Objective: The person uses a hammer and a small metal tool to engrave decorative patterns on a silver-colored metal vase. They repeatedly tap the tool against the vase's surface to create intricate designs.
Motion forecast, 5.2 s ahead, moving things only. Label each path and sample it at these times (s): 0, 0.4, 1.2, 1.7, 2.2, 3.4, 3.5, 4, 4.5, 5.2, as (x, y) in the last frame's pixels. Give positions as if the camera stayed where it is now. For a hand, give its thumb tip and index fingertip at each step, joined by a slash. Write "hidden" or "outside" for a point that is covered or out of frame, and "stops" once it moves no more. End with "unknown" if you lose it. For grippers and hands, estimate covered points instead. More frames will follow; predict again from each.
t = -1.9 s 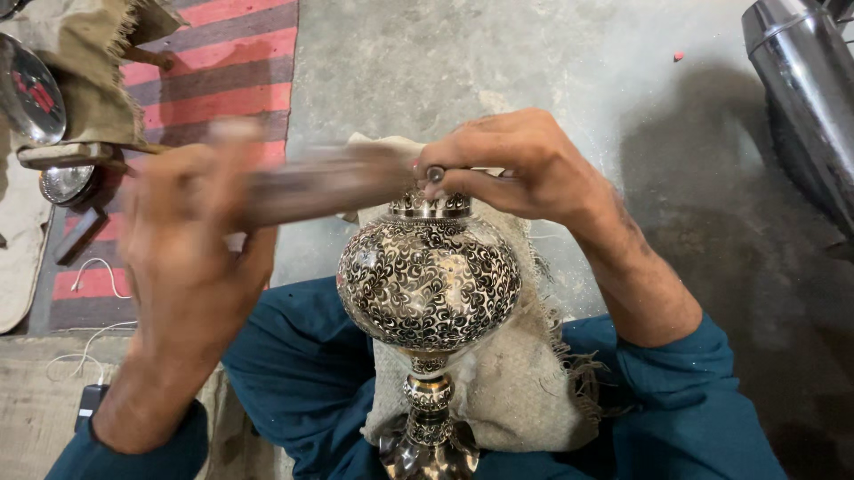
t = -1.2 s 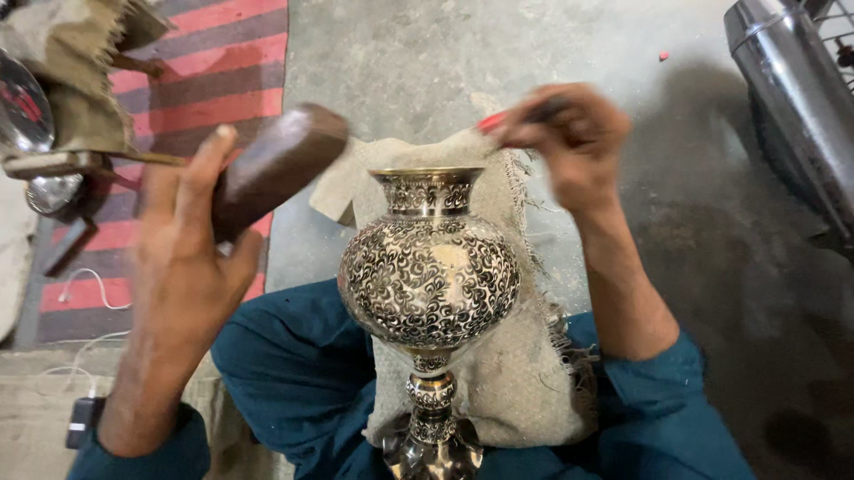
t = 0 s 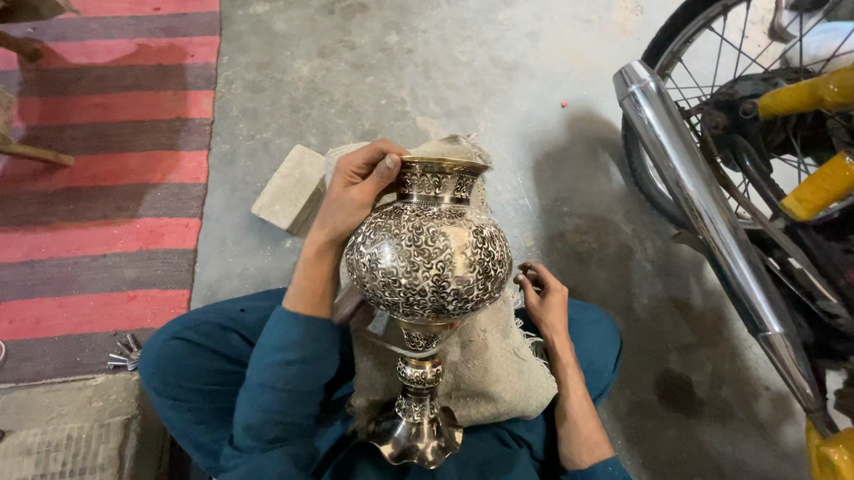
dark wooden mallet stick: (347, 305) (347, 305) (347, 305) (254, 330) (153, 283) (241, 192) (236, 179) (259, 184) (273, 173) (283, 170)
small metal engraving chisel: (530, 276) (523, 278) (601, 225) (404, 148) (394, 149) (392, 153) (393, 154) (399, 158) (402, 155) (412, 161)
left hand: (415, 141)/(429, 150) (438, 184)/(437, 136) (235, 267)/(227, 273) (340, 367)/(337, 322) (314, 315)/(293, 273) (283, 210)/(273, 145) (286, 211)/(275, 150) (290, 216)/(276, 154) (282, 205)/(266, 137) (277, 206)/(265, 150)
right hand: (511, 260)/(515, 245) (504, 260)/(509, 241) (579, 229)/(582, 210) (407, 170)/(399, 140) (401, 165)/(389, 138) (402, 168)/(385, 141) (401, 169)/(386, 141) (402, 172)/(389, 144) (410, 170)/(398, 143) (414, 176)/(405, 150)

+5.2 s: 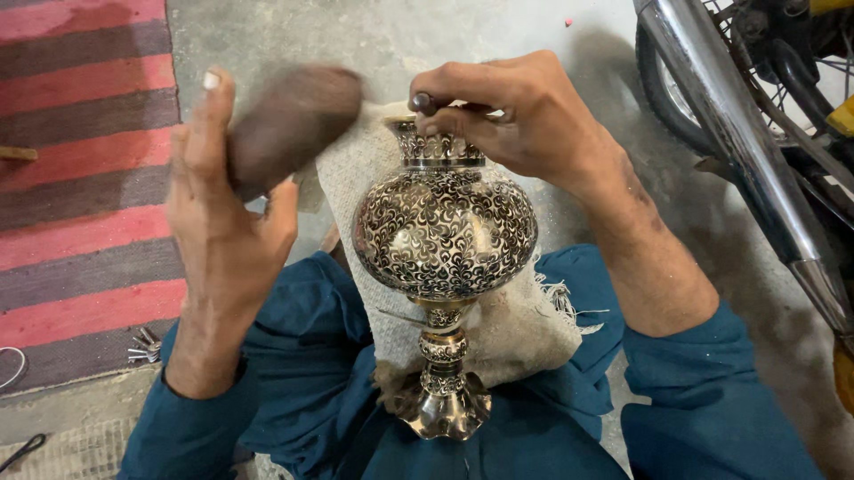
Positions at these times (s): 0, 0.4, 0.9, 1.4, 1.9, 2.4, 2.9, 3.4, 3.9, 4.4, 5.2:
dark wooden mallet stick: (274, 144) (297, 140) (278, 120) (318, 136) (325, 131) (338, 127) (343, 115) (368, 116) (285, 165) (337, 398) outside
small metal engraving chisel: (423, 104) (433, 111) (444, 109) (452, 111) (460, 110) (465, 112) (471, 112) (477, 114) (645, 121) hidden hidden
left hand: (269, 176)/(242, 110) (269, 168)/(247, 87) (270, 142)/(290, 73) (279, 161)/(282, 88) (269, 142)/(302, 63) (284, 143)/(301, 60) (279, 140)/(308, 67) (300, 138)/(325, 50) (273, 222)/(240, 136) (338, 439)/(333, 374) (433, 359)/(429, 330)
right hand: (427, 123)/(414, 91) (434, 128)/(422, 97) (446, 124)/(437, 94) (454, 126)/(442, 99) (460, 128)/(453, 97) (468, 128)/(455, 95) (469, 130)/(460, 102) (472, 129)/(465, 106) (618, 101)/(642, 83) outside (466, 463)/(476, 399)

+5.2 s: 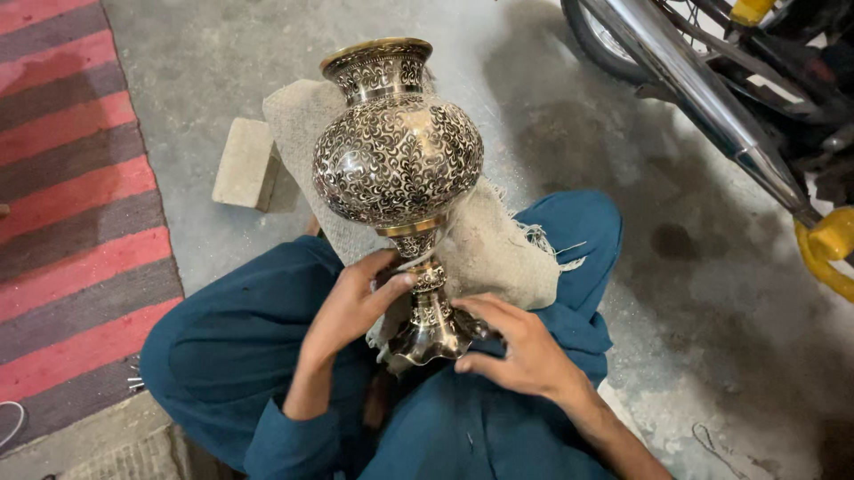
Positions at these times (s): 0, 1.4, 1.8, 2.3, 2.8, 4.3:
engraved silver metal vase: (399, 173) (421, 239) stops
dark wooden mallet stick: (380, 397) hidden (358, 348) (219, 325) (252, 259) (218, 187)
small metal engraving chisel: hidden (506, 150) (329, 141) (307, 153) stops
left hand: (411, 280)/(404, 260) (381, 382)/(373, 335) (353, 376)/(334, 341) (237, 401)/(207, 345) (286, 294)/(259, 258) (229, 220)/(168, 156)
right hand: (459, 365)/(457, 304) (491, 163)/(488, 138) (337, 165)/(310, 135) (320, 170)/(295, 136) (318, 170)/(297, 142) (327, 168)/(306, 139)

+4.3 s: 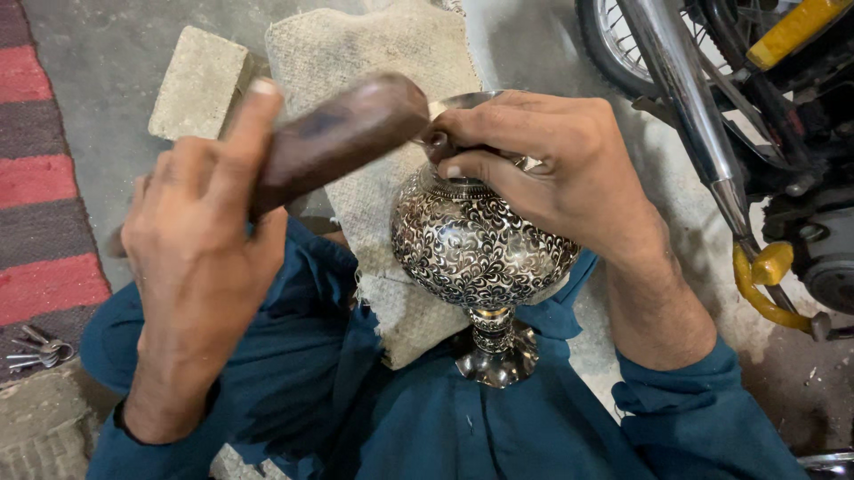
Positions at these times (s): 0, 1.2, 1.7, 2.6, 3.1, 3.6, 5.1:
dark wooden mallet stick: (294, 160) (315, 165) (310, 159) (314, 162) (323, 147) (345, 163) (381, 152)
small metal engraving chisel: (439, 143) (450, 145) (451, 140) (470, 141) (483, 145) (493, 145) (526, 136)
left hand: (279, 199)/(250, 111) (301, 197)/(273, 98) (296, 187)/(281, 92) (289, 183)/(308, 98) (300, 188)/(321, 97) (310, 179)/(331, 85) (328, 169)/(397, 71)
right hand: (452, 163)/(443, 125) (460, 163)/(451, 125) (471, 165)/(459, 122) (482, 164)/(475, 127) (491, 167)/(481, 128) (498, 162)/(489, 122) (527, 154)/(523, 118)

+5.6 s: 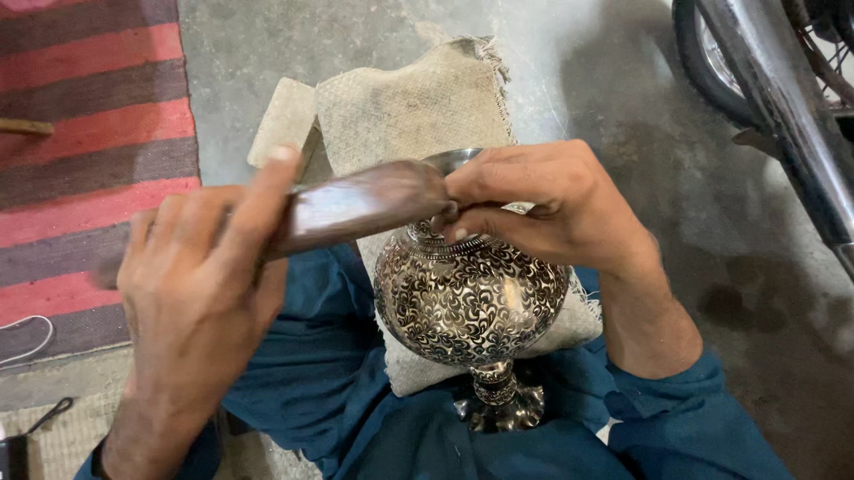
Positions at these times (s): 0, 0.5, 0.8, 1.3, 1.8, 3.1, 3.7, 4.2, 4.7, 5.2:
engraved silver metal vase: (471, 300) (471, 300) (471, 300) (471, 300) (471, 300) (471, 300) (471, 300) (470, 282) (466, 294) (466, 294)
dark wooden mallet stick: (294, 223) (300, 210) (306, 217) (305, 210) (322, 198) (349, 180) (258, 218) (334, 339) (315, 267) (262, 257)
small metal engraving chisel: (448, 212) (462, 207) (466, 208) (477, 200) (483, 199) (498, 190) (597, 128) (559, 160) (507, 225) (379, 213)
left hand: (283, 243)/(273, 159) (290, 250)/(276, 152) (272, 232)/(303, 149) (283, 237)/(299, 136) (301, 246)/(303, 135) (311, 211)/(345, 101) (279, 277)/(252, 203) (370, 365)/(342, 292) (345, 286)/(320, 238) (334, 276)/(301, 243)
right hand: (454, 229)/(438, 199) (466, 228)/(452, 198) (470, 225)/(458, 188) (479, 219)/(465, 188) (485, 215)/(474, 191) (500, 213)/(489, 190) (594, 129)/(592, 108) (563, 156)/(560, 138) (495, 236)/(489, 203) (389, 240)/(376, 200)

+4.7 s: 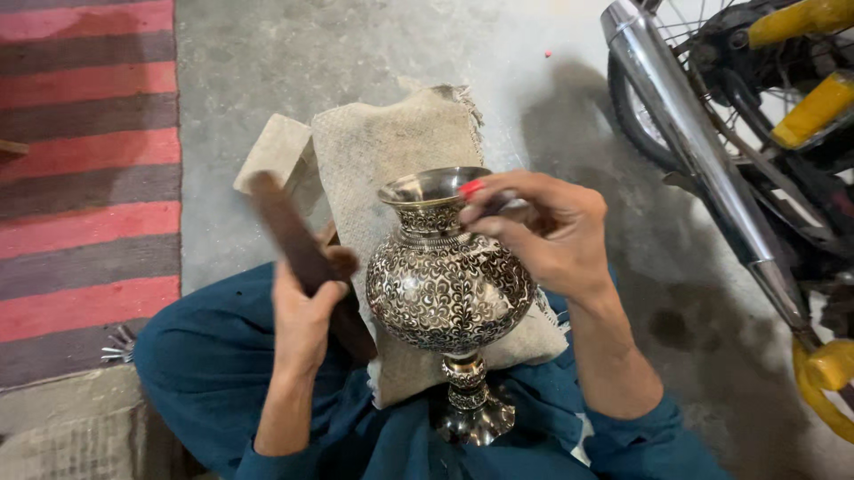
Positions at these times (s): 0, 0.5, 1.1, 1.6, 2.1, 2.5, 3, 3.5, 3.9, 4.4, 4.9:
dark wooden mallet stick: (312, 267) (265, 254) (286, 251) (277, 214) (270, 221) (275, 221) (278, 215) (258, 193) (268, 205) (293, 204) (296, 208)
small metal engraving chisel: (491, 208) (388, 197) (381, 199) (379, 199) (382, 205) (386, 207) (383, 201) (388, 203) (396, 202) (403, 202) (414, 202)
left hand: (339, 285)/(319, 241) (330, 274)/(302, 242) (296, 290)/(267, 245) (273, 267)/(244, 174) (271, 252)/(254, 172) (271, 249)/(251, 170) (276, 235)/(251, 165) (280, 245)/(251, 167) (277, 236)/(261, 163) (284, 238)/(251, 153) (287, 236)/(288, 159)
right hand: (481, 219)/(477, 189) (395, 221)/(387, 186) (389, 223)/(381, 187) (392, 217)/(381, 188) (388, 221)/(379, 189) (394, 217)/(380, 188) (395, 221)/(381, 190) (400, 218)/(391, 187) (406, 223)/(394, 191) (413, 222)/(404, 191) (421, 218)/(412, 195)

